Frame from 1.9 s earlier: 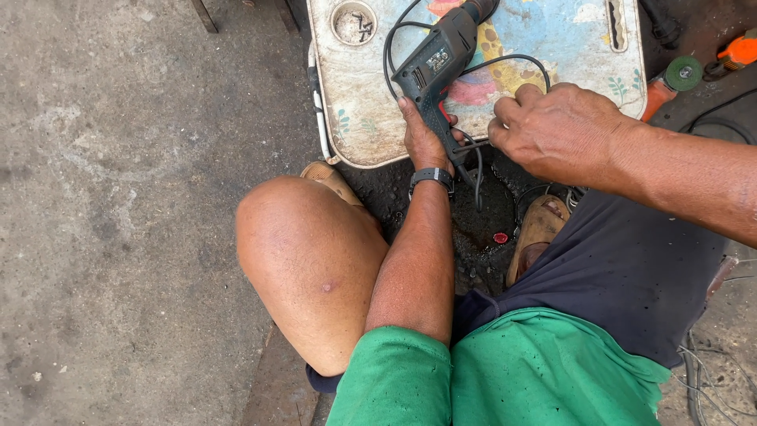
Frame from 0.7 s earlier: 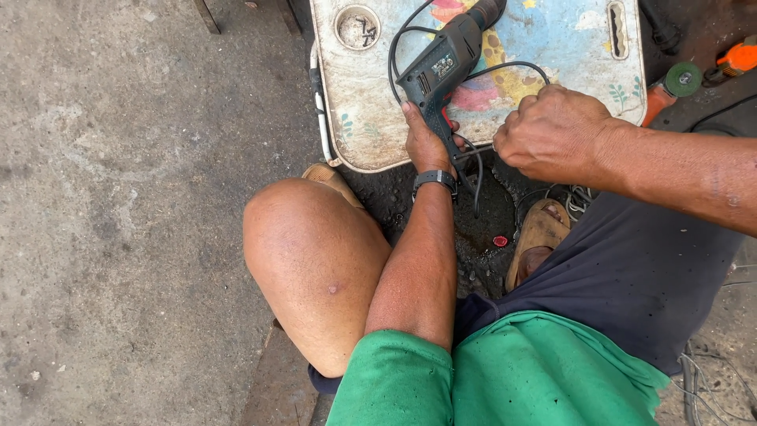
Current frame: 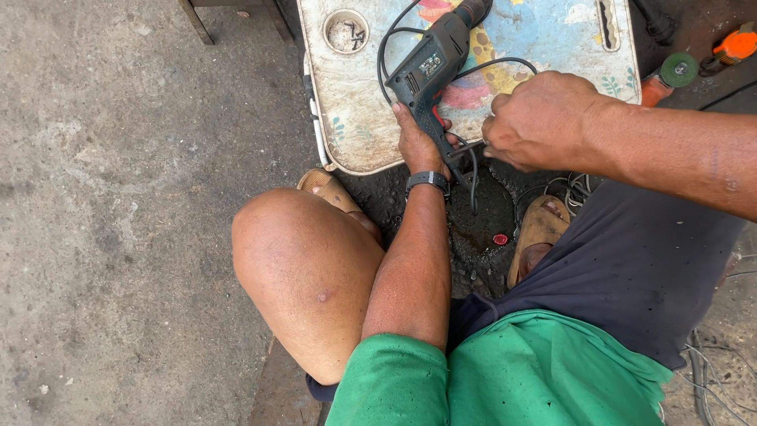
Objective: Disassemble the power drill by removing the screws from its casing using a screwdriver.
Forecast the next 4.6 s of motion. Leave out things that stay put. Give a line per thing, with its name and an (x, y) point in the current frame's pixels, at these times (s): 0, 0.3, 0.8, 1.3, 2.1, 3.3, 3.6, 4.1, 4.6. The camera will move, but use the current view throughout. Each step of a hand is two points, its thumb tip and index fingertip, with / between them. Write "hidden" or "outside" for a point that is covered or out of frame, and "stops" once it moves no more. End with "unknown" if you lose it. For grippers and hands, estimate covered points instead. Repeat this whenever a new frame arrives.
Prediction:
cream-handled screwdriver: (483, 143) (476, 140) (497, 140) (498, 137) (494, 140) (506, 136) (509, 152) (489, 139) (470, 150)
right hand: (498, 152)/(506, 137) (497, 143)/(486, 123) (508, 143)/(486, 109) (505, 149)/(498, 119) (522, 148)/(480, 118) (517, 148)/(507, 119) (516, 150)/(526, 133) (503, 144)/(500, 132) (495, 147)/(504, 145)

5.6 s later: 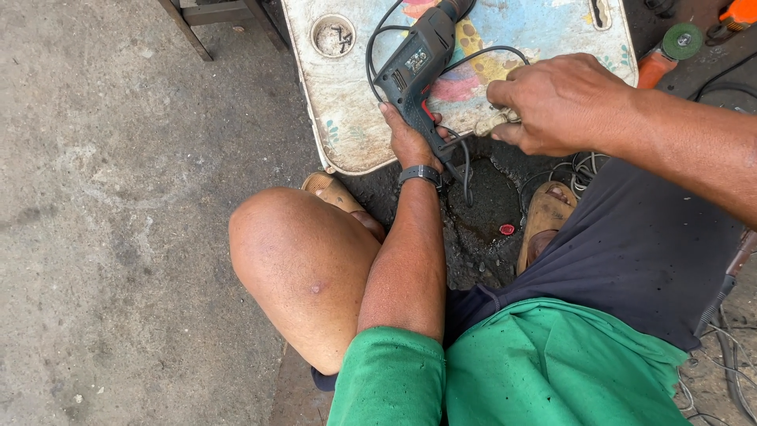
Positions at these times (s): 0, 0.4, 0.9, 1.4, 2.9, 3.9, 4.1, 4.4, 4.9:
cream-handled screwdriver: (490, 124) (494, 111) (491, 121) (492, 111) (502, 125) (498, 124) (510, 121) (521, 124) (515, 130)
right hand: (504, 135)/(487, 91) (488, 116)/(485, 83) (504, 132)/(477, 102) (489, 120)/(490, 87) (517, 119)/(514, 91) (512, 134)/(502, 99) (521, 130)/(524, 92) (535, 138)/(532, 102) (524, 144)/(525, 109)

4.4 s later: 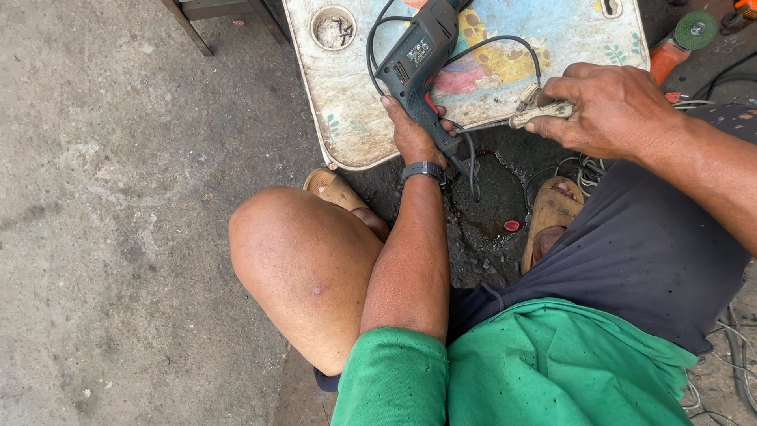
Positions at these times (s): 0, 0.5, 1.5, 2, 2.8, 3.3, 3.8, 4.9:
dark teal corded power drill: (416, 59) (416, 58) (417, 59) (415, 58) (415, 59) (415, 60) (413, 52) outside
cream-handled screwdriver: (528, 116) (521, 123) (479, 124) (486, 123) (480, 124) (479, 128) (543, 116) outside
left hand: (384, 100)/(429, 101) (384, 100)/(430, 100) (383, 100)/(429, 103) (382, 100)/(431, 104) (382, 101)/(428, 103) (382, 100)/(428, 102) (389, 92)/(429, 94) outside/(439, 13)
right hand: (542, 131)/(539, 93) (530, 137)/(531, 101) (486, 124)/(506, 113) (493, 128)/(521, 117) (494, 127)/(493, 114) (495, 123)/(500, 102) (551, 135)/(543, 101) (655, 54)/outside

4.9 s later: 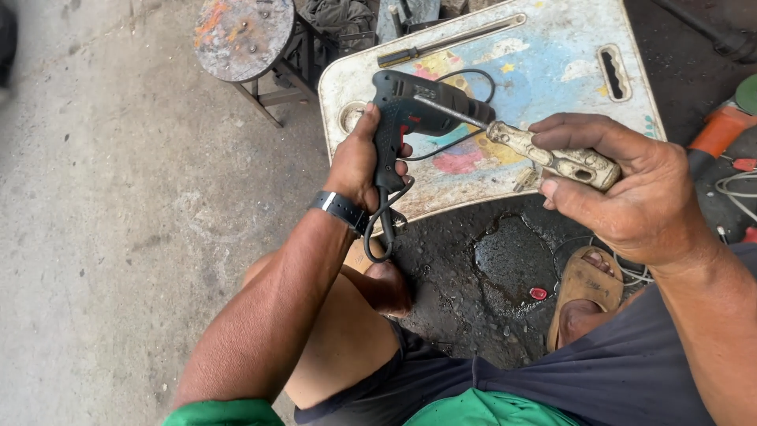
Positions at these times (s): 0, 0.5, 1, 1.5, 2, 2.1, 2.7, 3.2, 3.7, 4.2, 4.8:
dark teal corded power drill: (410, 106) (401, 100) stops
cream-handled screwdriver: (524, 143) (498, 165) (505, 169) (501, 168) (495, 165) (495, 165) (482, 155) (482, 145) (479, 132) (469, 128) (472, 118)
left hand: (372, 105)/(409, 132) (363, 101)/(389, 121) stops
right hand: (553, 191)/(549, 137) (529, 174)/(530, 144) (546, 159)/(549, 142) (544, 155)/(546, 146) (538, 149)/(539, 142) (537, 149)/(538, 142) (502, 173)/(495, 138) (516, 170)/(499, 126) (497, 134)/(511, 67) (499, 142)/(492, 92) (512, 123)/(499, 39)

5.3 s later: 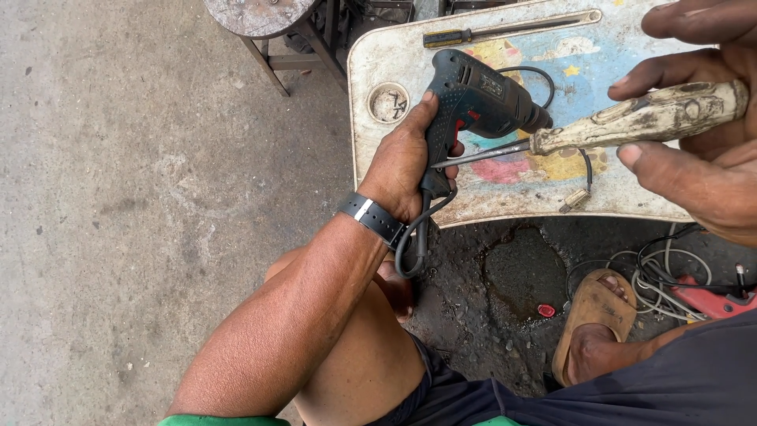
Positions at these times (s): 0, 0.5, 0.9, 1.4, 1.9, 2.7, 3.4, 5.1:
dark teal corded power drill: (471, 96) (484, 100) (494, 98) (499, 96) (503, 97) (501, 92) (496, 94) (469, 120)
cream-handled screwdriver: (590, 131) (569, 249) (556, 251) (580, 253) (574, 254) (565, 257) (553, 238) hidden
left hand: (428, 91)/(461, 126) (441, 94)/(467, 126) (460, 91)/(476, 108) (465, 100)/(472, 107) (472, 99)/(465, 103) (472, 102)/(468, 104) (471, 105)/(488, 111) (484, 171)/(461, 129)
right hand: (631, 146)/(675, 43) (483, 174)/(484, 167) (478, 168)/(485, 181) (489, 175)/(493, 189) (494, 186)/(498, 190) (483, 180)/(488, 190) (492, 187)/(498, 183) unknown

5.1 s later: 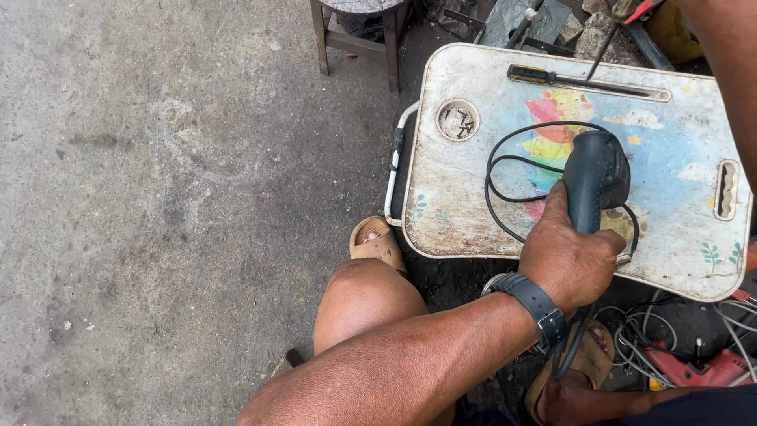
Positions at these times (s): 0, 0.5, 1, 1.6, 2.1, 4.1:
dark teal corded power drill: (594, 178) (599, 178) (556, 182) (564, 247) (573, 250) (644, 276)
cream-handled screwdriver: hidden (690, 77) (668, 181) (636, 337) (588, 295) outside
left hand: (614, 236)/(565, 180) (605, 239)/(573, 188) (544, 183)/(535, 191) (554, 286)/(540, 289) (603, 332)/(567, 311) (607, 213)/(698, 254)

